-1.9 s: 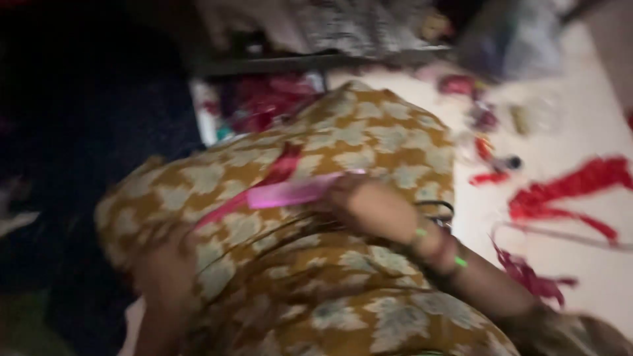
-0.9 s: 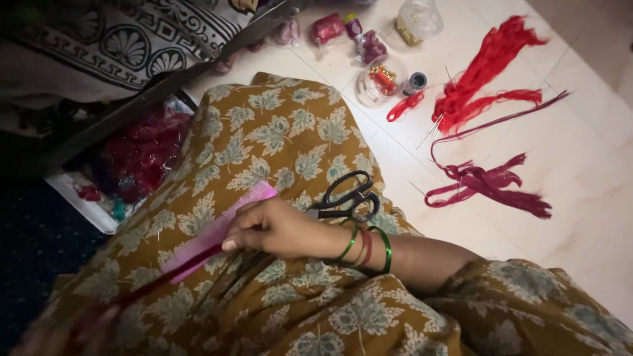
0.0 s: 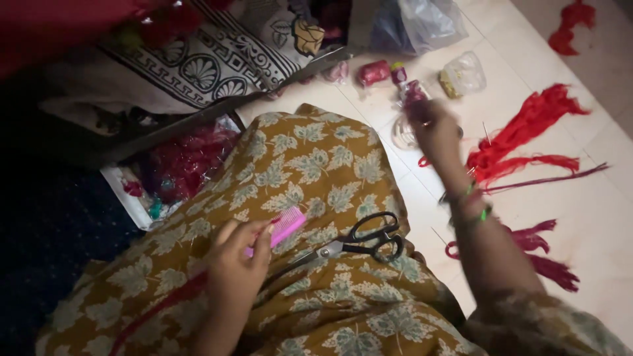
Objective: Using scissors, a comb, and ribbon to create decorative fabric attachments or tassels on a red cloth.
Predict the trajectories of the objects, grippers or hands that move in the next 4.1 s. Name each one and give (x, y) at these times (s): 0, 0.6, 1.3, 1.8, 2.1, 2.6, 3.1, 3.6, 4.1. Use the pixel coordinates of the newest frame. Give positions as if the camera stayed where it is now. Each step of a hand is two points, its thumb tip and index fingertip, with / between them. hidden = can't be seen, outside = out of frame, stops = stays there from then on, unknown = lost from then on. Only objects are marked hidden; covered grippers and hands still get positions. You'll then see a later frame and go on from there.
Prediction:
black-handled scissors: (344, 246) (344, 246) (331, 242) (372, 239) (343, 251) (324, 240) (302, 211) (195, 251) (195, 251)
maroon thread bundle: (170, 300) (150, 303) (117, 335) (114, 340) (116, 342) (106, 344) (108, 343) (95, 349) (102, 347)
sewing needle: hidden hidden (337, 208) hidden hidden hidden hidden (237, 239) hidden
left hand: (269, 230)/(267, 225) (241, 239)/(237, 236) (238, 231)/(236, 227) (218, 225)/(222, 223) (216, 227)/(218, 226) (208, 233)/(211, 230) (214, 234)/(215, 228) (214, 248)/(215, 242) (217, 251)/(216, 248)
right hand: (405, 124)/(402, 116) (433, 111)/(431, 110) (359, 234)/(337, 220) (404, 261)/(388, 242) (369, 280)/(367, 261) (355, 260)/(350, 245) (346, 218)/(331, 205) (252, 251)/(248, 242) (247, 261)/(247, 252)

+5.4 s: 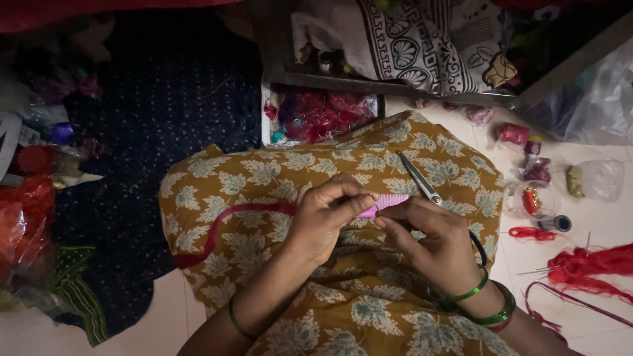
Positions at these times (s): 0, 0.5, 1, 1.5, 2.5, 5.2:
left hand: (367, 202)/(365, 202) (368, 208)/(368, 206) (379, 220)/(381, 206) (374, 217)/(375, 207) (373, 218)/(377, 213) (363, 169)/(373, 176)
right hand: (387, 226)/(384, 213) (387, 220)/(389, 206) (393, 208)/(390, 201) (392, 205)/(383, 195) (387, 212)/(381, 201) unknown

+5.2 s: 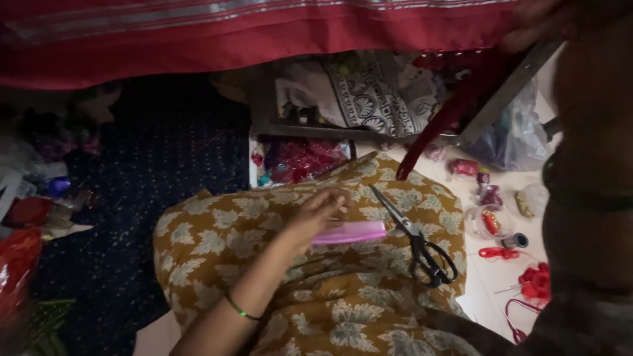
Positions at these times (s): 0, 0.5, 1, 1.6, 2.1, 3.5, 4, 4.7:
pink plastic comb: (338, 233) (338, 233) (338, 233) (338, 233) (334, 253) (474, 223) (424, 242) (473, 228)
maroon thread bundle: hidden (392, 150) (410, 152) (384, 172) (364, 142) (403, 236) (384, 237) (387, 235)
sewing needle: hidden hidden (433, 112) (402, 100) (378, 91) hidden hidden hidden
left hand: (342, 195)/(351, 201) (424, 106)/(425, 74) (407, 119)/(419, 105) (418, 136)/(416, 120) (384, 105)/(387, 92) (343, 240)/(345, 246) (321, 245)/(324, 249) (317, 248)/(318, 254)

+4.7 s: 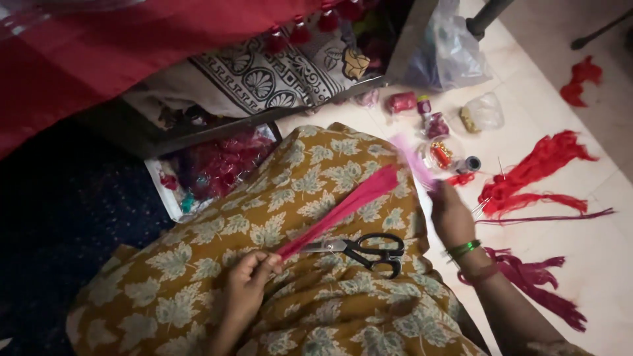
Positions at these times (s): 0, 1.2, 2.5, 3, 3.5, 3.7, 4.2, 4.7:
pink plastic comb: (417, 168) hidden (285, 253) stops
maroon thread bundle: (339, 212) hidden hidden hidden outside (567, 15) (522, 20) hidden
left hand: (274, 259)/(279, 263) (312, 244)/(301, 230) (235, 173)/(214, 134) (254, 181)/(256, 170) (214, 205)/(216, 194) (224, 205)/(226, 196) (222, 217)/(224, 207) (249, 154)/(232, 119)
right hand: (428, 203)/(427, 190) (319, 224)/(306, 219) unknown

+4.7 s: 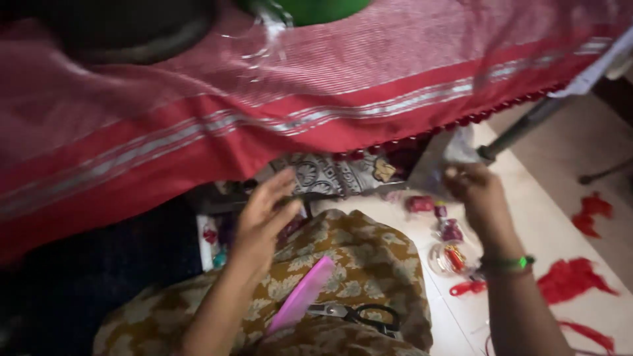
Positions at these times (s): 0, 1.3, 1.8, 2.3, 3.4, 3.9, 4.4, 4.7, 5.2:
maroon thread bundle: hidden hidden hidden hidden (387, 109) (359, 163) (340, 201) (331, 219) (331, 205)
red cloth with silver stripes: (297, 99) (290, 109) (288, 108) (287, 105) (262, 101) (265, 92) (277, 90) (276, 97) (249, 105)
left hand: (297, 203)/(289, 175) (335, 200)/(335, 199) (340, 188)/(343, 179) (343, 192)/(349, 191) (335, 162)/(351, 168) (335, 163)/(350, 167) (324, 177)/(331, 170) (330, 185)/(343, 186) (252, 166)/(267, 165)
right hand: (454, 174)/(447, 178) (371, 201)/(358, 201) (352, 199)/(349, 195) (391, 177)/(396, 170) (477, 44)/(493, 38) unknown

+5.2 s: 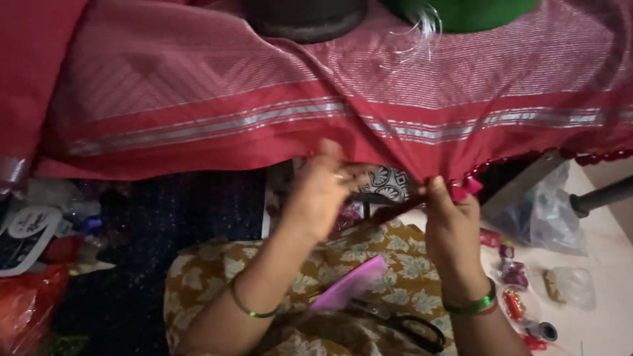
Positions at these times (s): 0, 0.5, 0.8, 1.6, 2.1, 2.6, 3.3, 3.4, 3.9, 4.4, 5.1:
pink plastic comb: (348, 284) (348, 284) (348, 284) (378, 289) (518, 223) (477, 232) (465, 230) (472, 268) (365, 317) stops
maroon thread bundle: (396, 211) (395, 222) (401, 202) (395, 212) (400, 241) (393, 213) (393, 210) (388, 228) (392, 210) (386, 230) (391, 226)
red cloth with silver stripes: (346, 99) (350, 99) (335, 121) (339, 153) (374, 123) (372, 118) (367, 115) (360, 117) (378, 114) stops
left hand: (336, 154)/(348, 157) (294, 182)/(304, 184) (399, 186)/(396, 202) (419, 193)/(412, 209) (408, 191)/(413, 200) (403, 188)/(406, 200) (400, 184)/(404, 195) (400, 186)/(404, 195) (393, 212)/(402, 215) (395, 198)/(396, 203) (413, 197)/(415, 199)
right hand: (438, 180)/(427, 184) (421, 180)/(406, 193) (408, 207)/(393, 213) (392, 300)/(376, 284) (462, 238)/(462, 230) (449, 232)/(437, 223) (442, 236)/(429, 233) (442, 266)/(437, 274) (424, 235)/(418, 222) (410, 203)/(391, 213) (432, 72)/(440, 75)

